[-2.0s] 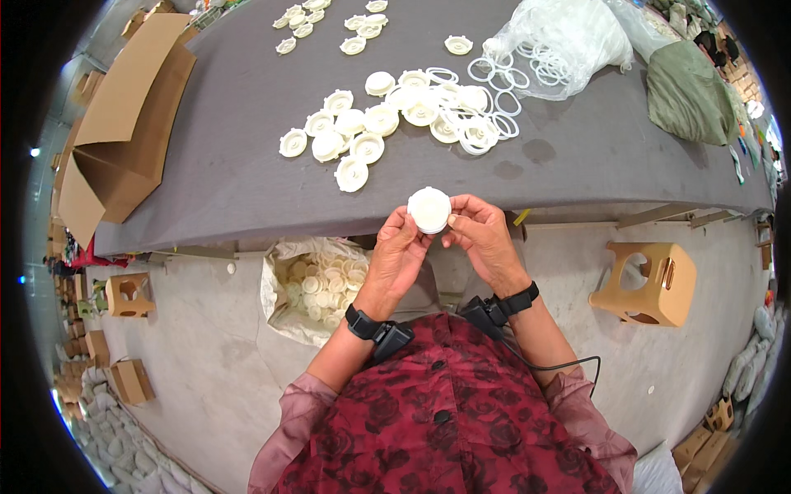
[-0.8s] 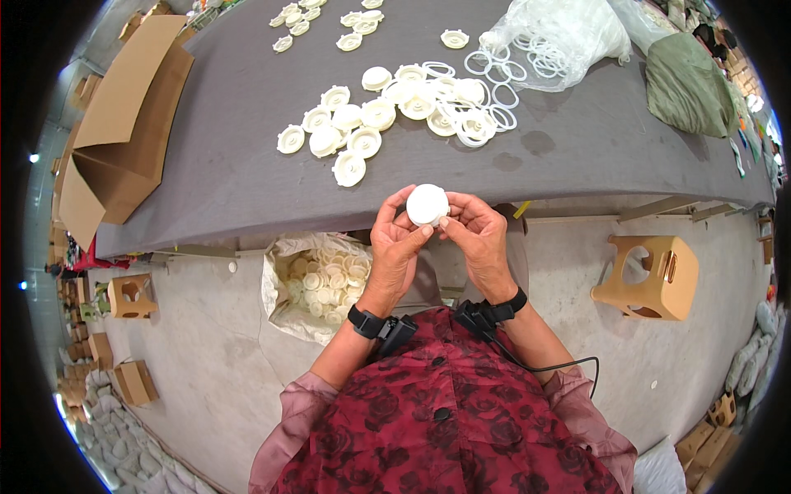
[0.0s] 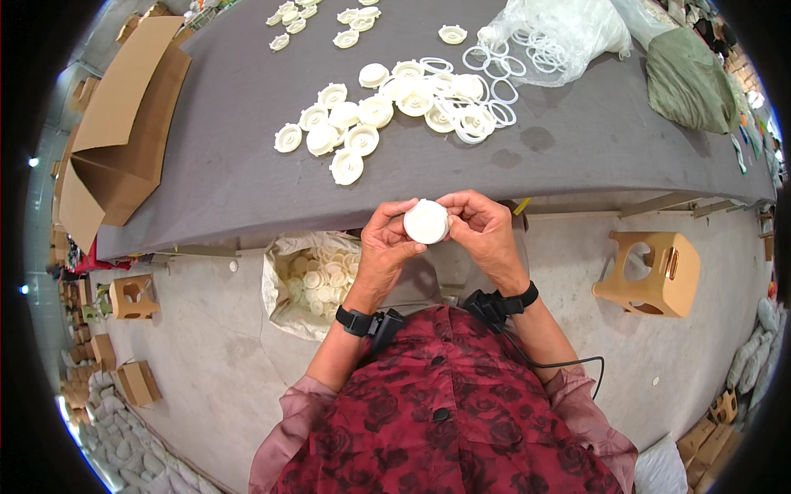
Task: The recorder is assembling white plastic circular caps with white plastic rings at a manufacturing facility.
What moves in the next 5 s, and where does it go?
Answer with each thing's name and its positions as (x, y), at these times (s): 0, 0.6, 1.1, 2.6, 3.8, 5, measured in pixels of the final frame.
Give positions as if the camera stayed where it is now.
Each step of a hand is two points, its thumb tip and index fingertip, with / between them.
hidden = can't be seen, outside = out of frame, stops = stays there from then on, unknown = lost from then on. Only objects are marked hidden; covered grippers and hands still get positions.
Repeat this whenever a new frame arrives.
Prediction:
white plastic cap: (426, 221) (429, 228) (427, 246) (438, 246) (442, 233) (442, 239)
thin white plastic ring: (426, 222) (429, 228) (427, 246) (438, 246) (442, 233) (442, 239)
left hand: (427, 247)/(412, 200) (417, 241)/(413, 207) (412, 242)/(415, 230) (424, 248)/(430, 220) (434, 249)/(433, 214) (421, 245)/(426, 232)
right hand: (446, 219)/(438, 202) (448, 224)/(441, 211) (444, 237)/(442, 235) (443, 251)/(438, 218) (450, 230)/(439, 219) (447, 248)/(445, 227)

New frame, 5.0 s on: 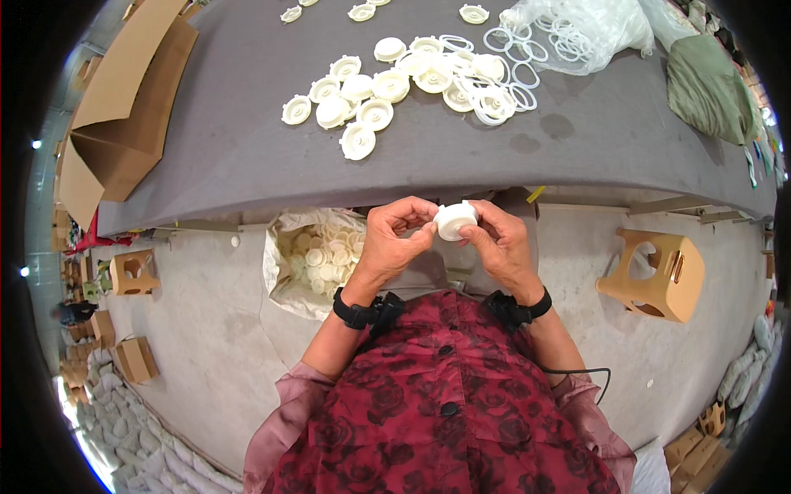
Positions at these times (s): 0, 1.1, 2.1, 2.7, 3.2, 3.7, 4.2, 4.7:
white plastic cap: (357, 141) (357, 141) (418, 155) (459, 179) (470, 204) (461, 230) (456, 243) (463, 212)
thin white plastic ring: hidden (492, 110) (419, 150) (458, 182) (467, 206) (460, 236) (454, 243) (462, 212)
left hand: (433, 226)/(439, 213) (366, 229)/(360, 215) (416, 164)/(419, 161) (443, 189)/(453, 179) (455, 216)/(463, 200) (440, 227)/(449, 210) (443, 237)/(448, 234) (454, 228)/(454, 191)
right hand: (460, 231)/(459, 208) (489, 114)/(492, 109) (446, 165)/(439, 144) (480, 207)/(483, 192) (492, 208)/(488, 189) (485, 225)/(479, 219) (474, 234)/(468, 226) (484, 219)/(473, 216)

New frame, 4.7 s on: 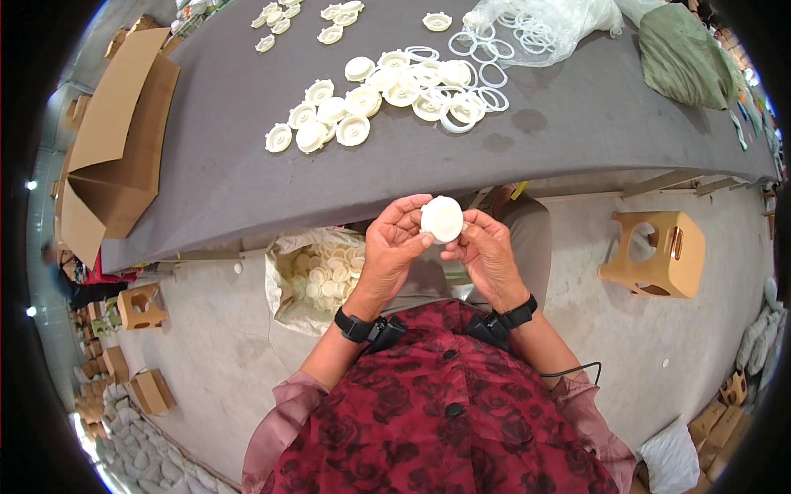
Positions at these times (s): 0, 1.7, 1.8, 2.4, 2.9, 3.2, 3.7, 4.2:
white plastic cap: (441, 219) (454, 219) (453, 218) (447, 222) (445, 256) (427, 271) hidden hidden
thin white plastic ring: (441, 219) (454, 220) (453, 220) (447, 222) (445, 256) (427, 271) hidden hidden
left hand: (434, 235)/(431, 199) (443, 246)/(446, 217) (446, 249)/(448, 219) (430, 234)/(432, 203) (424, 251)/(435, 241) (420, 263)/(416, 261) (346, 256)/(341, 237) (360, 147)/(354, 145)
right hand: (464, 222)/(453, 221) (476, 220)/(466, 212) (479, 217)/(469, 210) (470, 223)/(467, 208) (463, 247)/(461, 244) (434, 265)/(443, 259) (458, 130)/(460, 122) (481, 118)/(480, 111)

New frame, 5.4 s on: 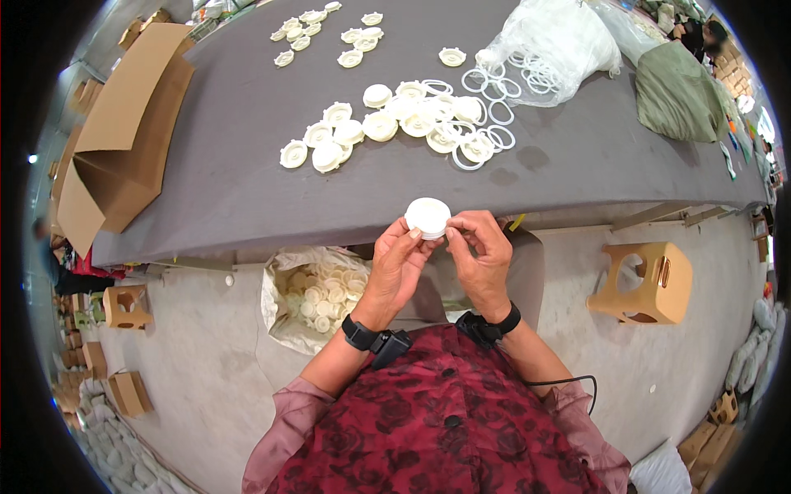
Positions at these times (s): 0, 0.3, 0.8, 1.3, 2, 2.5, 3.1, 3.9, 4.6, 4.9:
white plastic cap: (428, 217) (432, 232) (435, 265) (424, 277) (444, 235) (439, 239) (437, 274) (446, 246) (431, 279) (427, 281)
thin white plastic ring: (429, 222) (433, 236) (434, 269) (424, 277) (443, 237) (439, 240) (437, 275) (446, 246) (431, 279) (427, 282)
left hand: (415, 227)/(424, 216) (418, 241)/(426, 229) (417, 254)/(424, 261) (422, 268)/(417, 276) (436, 260)/(436, 233) (429, 255)/(428, 230) (420, 272)/(427, 265) (433, 258)/(433, 234) (419, 274)/(429, 265) (423, 274)/(431, 267)
right hand: (451, 232)/(452, 222) (455, 231)/(452, 219) (457, 260)/(446, 247) (447, 276)/(441, 269) (469, 238)/(457, 238) (457, 249)/(454, 243) (457, 266)/(452, 261) (472, 239)/(458, 243) (448, 273)/(447, 273) (437, 272)/(438, 275)

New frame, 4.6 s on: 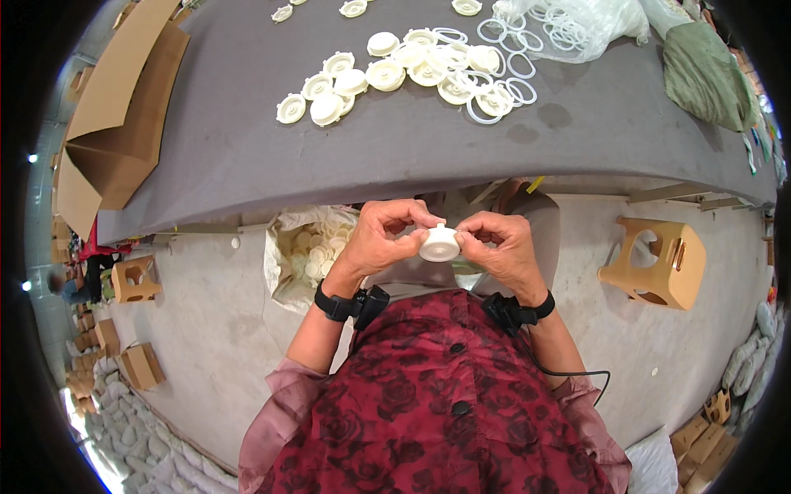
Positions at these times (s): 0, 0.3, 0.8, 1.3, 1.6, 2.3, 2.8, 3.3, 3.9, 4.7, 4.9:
white plastic cap: (326, 109) (326, 109) (326, 109) (324, 108) (334, 110) (430, 164) (433, 181) (437, 192) (445, 181) (450, 181) (454, 190)
thin white plastic ring: (484, 109) (484, 109) (484, 109) (477, 127) (473, 145) (441, 162) (454, 163) (459, 172) (447, 182) (449, 184) (451, 194)
left hand: (426, 237)/(437, 227) (430, 237)/(440, 230) (338, 266)/(335, 249) (343, 121)/(327, 100) (344, 122)/(324, 101) (422, 171)/(416, 151) (426, 178)/(419, 166) (425, 188)/(421, 177) (429, 183)/(423, 171) (432, 195)/(424, 185) (437, 197)/(438, 172)
right hand: (458, 236)/(457, 236) (446, 235)/(447, 238) (468, 153)/(475, 142) (499, 126)/(500, 130) (490, 143)/(489, 148) (463, 162)/(464, 151) (477, 168)/(481, 159) (481, 181)/(483, 170) (458, 214)/(456, 193) (472, 188)/(472, 173) (476, 198)/(473, 177)

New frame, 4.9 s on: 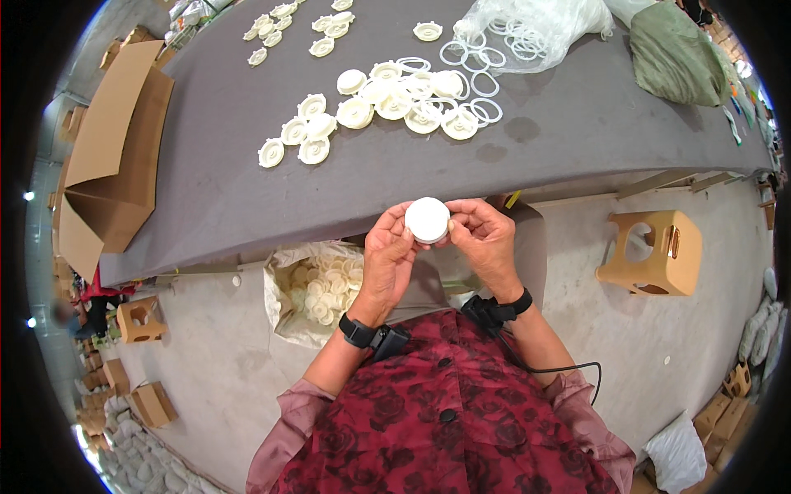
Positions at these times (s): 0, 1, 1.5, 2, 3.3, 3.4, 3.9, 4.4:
white plastic cap: (426, 220) (432, 222) (425, 219) (433, 253) (432, 273) (432, 278) (394, 286) hidden
thin white plastic ring: (426, 222) (432, 223) (425, 220) (433, 253) (432, 273) (432, 278) (394, 286) hidden
left hand: (413, 228)/(413, 203) (415, 238)/(422, 216) (426, 241)/(418, 216) (412, 256)/(415, 248) (410, 270)/(414, 254) (418, 276)/(421, 267) (387, 280)/(384, 274) (334, 228)/(327, 215)
right hand: (451, 224)/(446, 203) (451, 227)/(439, 221) (451, 225)/(442, 217) (454, 243)/(449, 228) (455, 259)/(447, 252) (449, 265)/(442, 257) (426, 274)/(428, 259) (466, 138)/(469, 134)

